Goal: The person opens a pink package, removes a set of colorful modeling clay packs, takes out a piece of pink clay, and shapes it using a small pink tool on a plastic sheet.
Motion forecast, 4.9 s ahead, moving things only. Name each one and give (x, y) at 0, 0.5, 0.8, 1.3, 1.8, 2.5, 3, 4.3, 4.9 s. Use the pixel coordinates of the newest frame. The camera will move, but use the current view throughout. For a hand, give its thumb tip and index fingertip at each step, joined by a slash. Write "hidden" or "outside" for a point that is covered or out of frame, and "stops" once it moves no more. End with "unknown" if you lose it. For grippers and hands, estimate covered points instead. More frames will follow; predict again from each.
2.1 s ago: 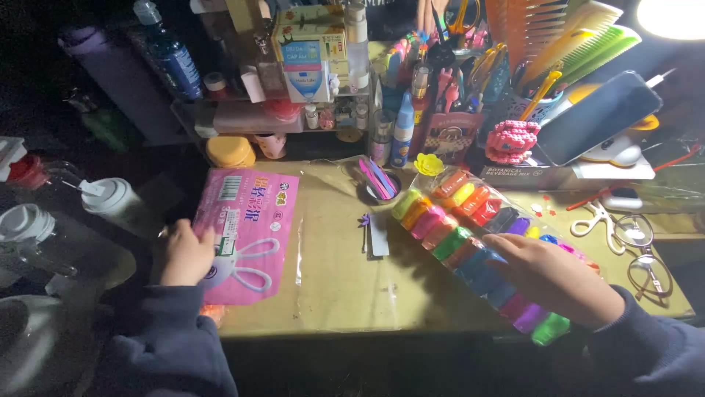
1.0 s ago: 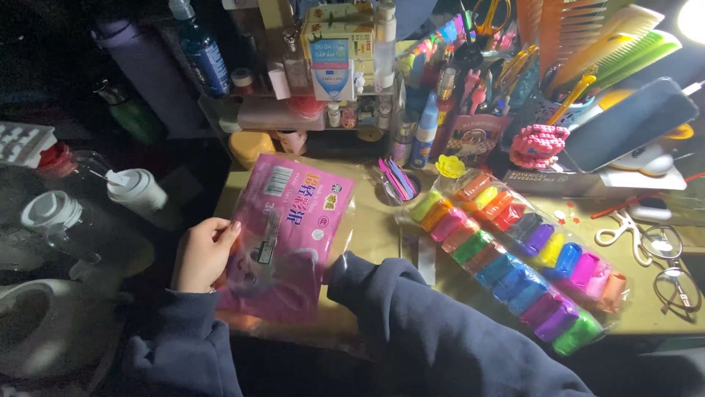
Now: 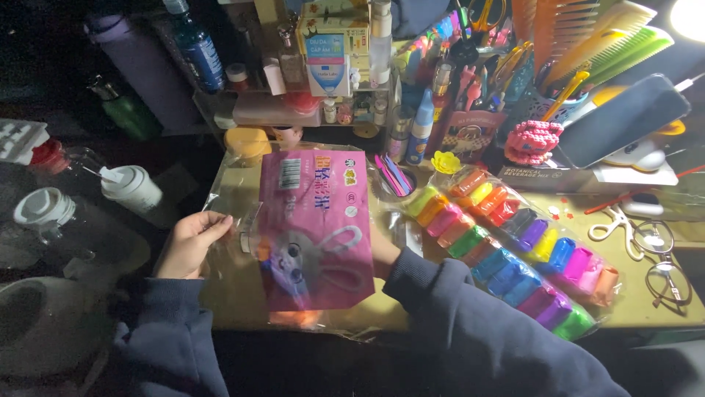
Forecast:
pink card with rabbit picture: (317, 229) (355, 218) (387, 210) (408, 218) (71, 104) (360, 222) (301, 241) (347, 202) hidden
clear plastic bag with label: (289, 237) (254, 236) (253, 239) stops
clay pack strip with orange ends: hidden hidden hidden hidden (428, 212) (455, 205) (456, 209) (463, 209) (475, 206)
left hand: (232, 217)/(231, 223) (203, 215)/(202, 222) (206, 221)/(193, 225) (348, 204)/(340, 205) (59, 217)/(69, 207) (371, 259)/(385, 235) (374, 267)/(361, 244) (334, 262)/(345, 230) unknown
right hand: (387, 234)/(382, 222) (416, 235)/(409, 224) (400, 220)/(392, 207) (444, 218)/(432, 206) (461, 211)/(454, 206) (484, 207)/(476, 206) (486, 207)/(478, 206) (490, 203)/(488, 204) (491, 225)/(487, 209)

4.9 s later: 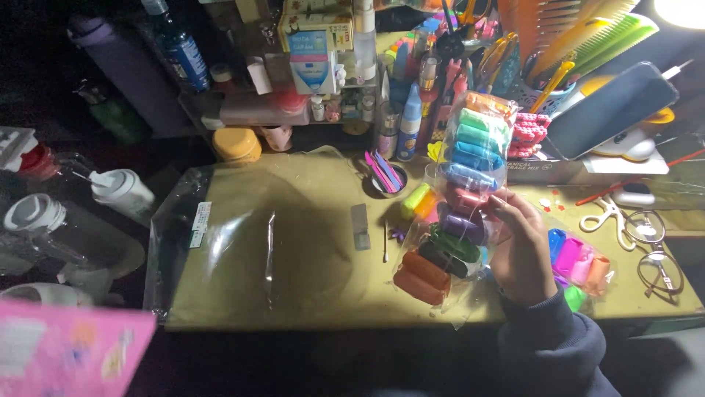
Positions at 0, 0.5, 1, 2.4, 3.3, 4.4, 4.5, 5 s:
clear plastic bag with label: (242, 243) (242, 243) (302, 238) (324, 253) (350, 223) (352, 242) (354, 252) (360, 256)
clay pack strip with orange ends: (463, 198) (492, 196) (578, 207) (536, 207) stops
right hand: (479, 218)/(474, 202) (520, 202)/(511, 202) (614, 205)/(597, 195) (411, 294)/(404, 293) (465, 251)/(453, 255) (440, 298)/(434, 290) (469, 262)/(466, 251) (461, 229)/(467, 210)

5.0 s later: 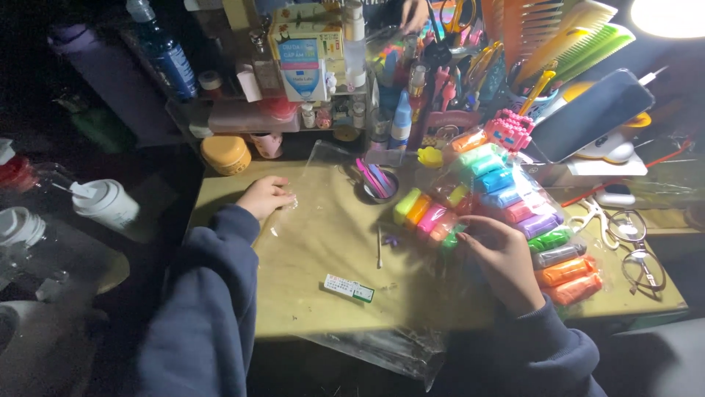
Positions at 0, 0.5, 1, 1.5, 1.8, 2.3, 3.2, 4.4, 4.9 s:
clear plastic bag with label: (352, 262) (346, 268) (341, 273) (260, 209) (295, 255) (287, 255) (273, 257) (308, 281) (308, 281)
cotton swab: (379, 247) (379, 247) (379, 247) (379, 247) (379, 247) (379, 247) (363, 235) (676, 232) hidden
left hand: (296, 199)/(286, 183) (264, 196)/(270, 195) (286, 218)/(277, 177) (105, 253)/(83, 250) (199, 300)/(220, 304) (325, 266)/(323, 229) (287, 269)/(285, 236) (321, 294)/(328, 257) (321, 295)/(328, 257)
right hand: (452, 233)/(457, 214) (469, 247)/(454, 238) (443, 256)/(455, 218) (487, 295)/(465, 269) (404, 280)/(406, 278) (380, 295)/(376, 281) (384, 249)/(375, 244) (672, 225)/(678, 224) (589, 206)/(594, 178)

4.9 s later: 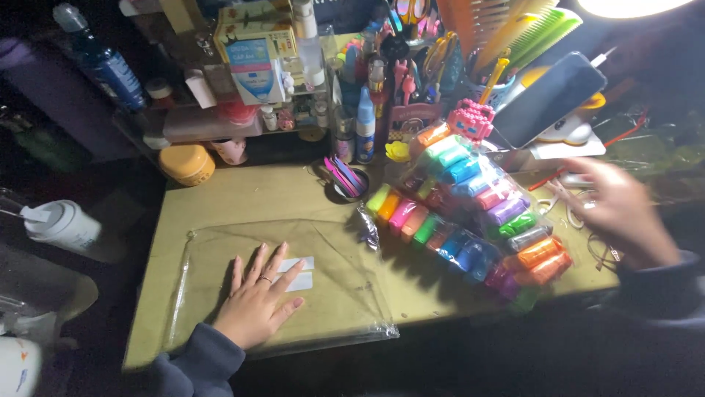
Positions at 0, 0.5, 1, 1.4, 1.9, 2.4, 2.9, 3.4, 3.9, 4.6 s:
clear plastic bag with label: (284, 287) (284, 287) (284, 287) (284, 287) (284, 287) (284, 287) (284, 287) (284, 287) (284, 287) (287, 314)
clay pack strip with orange ends: (492, 196) (489, 167) (228, 207) (218, 207) (241, 199) (243, 212) stops
clay pack strip with brown and peach ends: hidden (478, 217) (478, 217) (480, 208) (471, 170) (241, 171) (237, 175) stops
clay pack strip with yellow and green ends: (446, 240) (446, 240) (446, 240) (446, 240) (446, 240) (446, 240) (446, 240) (450, 237) (272, 212) (223, 165)
left hand: (300, 301)/(304, 263) (268, 258)/(273, 237) (207, 210)/(217, 194) (199, 204)/(217, 212) (243, 220)/(226, 195) (251, 237)/(245, 211) (248, 239)/(245, 217) (282, 250)/(276, 220) (235, 209)/(238, 214) (288, 262)/(294, 244)
right hand: (555, 190)/(558, 162) (496, 215)/(518, 152) (441, 215)/(444, 171) (461, 224)/(468, 179) (476, 198)/(479, 143) (248, 190)/(240, 153) (422, 208)/(407, 195) (477, 275)/(482, 225) (413, 291)/(421, 239) (383, 351)/(350, 334)

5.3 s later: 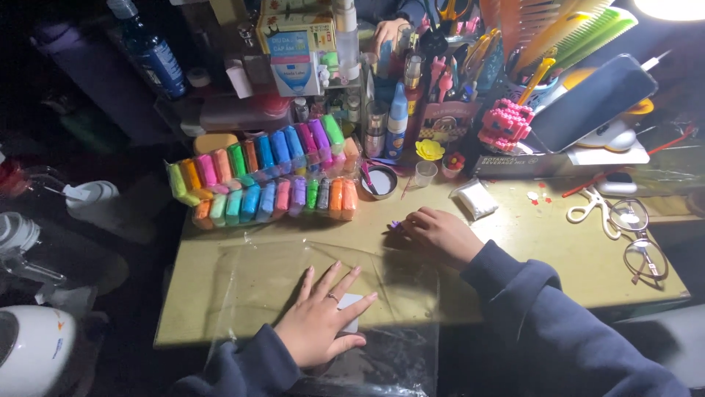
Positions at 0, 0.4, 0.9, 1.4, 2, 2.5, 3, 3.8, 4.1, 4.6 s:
clear plastic bag with label: (328, 320) (332, 322) (366, 313) (397, 288) (391, 280) (387, 267) (389, 269) (383, 266) stops
clay pack strip with brown and peach ends: hidden hidden hidden hidden hidden hidden hidden (286, 172) (287, 164) (295, 150)
clay pack strip with yellow and green ends: (257, 157) (257, 157) (257, 157) (257, 157) (257, 157) (257, 157) (257, 157) (250, 157) (224, 152) (167, 137)
small purple flower: (394, 226) (393, 230) (498, 192) (528, 202) stops
left hand: (366, 341)/(376, 296) (370, 344)/(381, 297) (405, 336)/(411, 290) (394, 257)/(388, 229) (359, 206)/(362, 176) (348, 209)/(351, 191) (362, 285)/(363, 246) (290, 174)/(266, 131) (265, 164)/(229, 119) (225, 155)/(181, 98)
right hand: (404, 237)/(403, 227) (407, 237)/(399, 223) (499, 200)/(504, 192) (439, 257)/(432, 235) (386, 287)/(369, 241) (381, 270)/(366, 224) (427, 296)/(411, 250) (361, 161)/(364, 146) (344, 172)/(337, 142) (364, 149)/(359, 128)

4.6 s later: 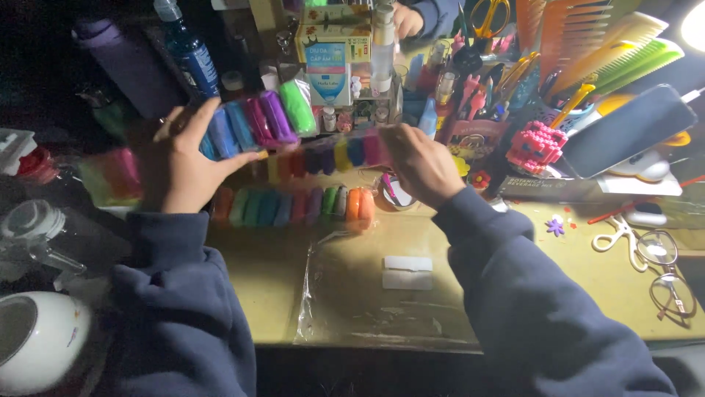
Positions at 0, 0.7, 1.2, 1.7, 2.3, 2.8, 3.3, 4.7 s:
clay pack strip with brown and peach ends: (322, 157) (468, 218) (364, 172) (320, 177) (325, 179) (320, 187) (324, 186) (328, 196)
clay pack strip with yellow and green ends: (204, 138) (278, 161) (282, 164) (288, 167) stops
left hand: (256, 158)/(220, 101) (322, 178)/(308, 139) (205, 157)/(243, 151) (291, 180)/(268, 168) (263, 181)/(255, 174) (255, 175)/(246, 169) (262, 184)/(237, 158) (245, 176)/(243, 168)
right hand: (391, 160)/(388, 139) (553, 231)/(569, 198) (436, 201)/(453, 167) (398, 214)/(421, 174) (400, 216)/(425, 184) (425, 197)/(427, 179) (426, 192)/(432, 192) (431, 194)/(430, 178)

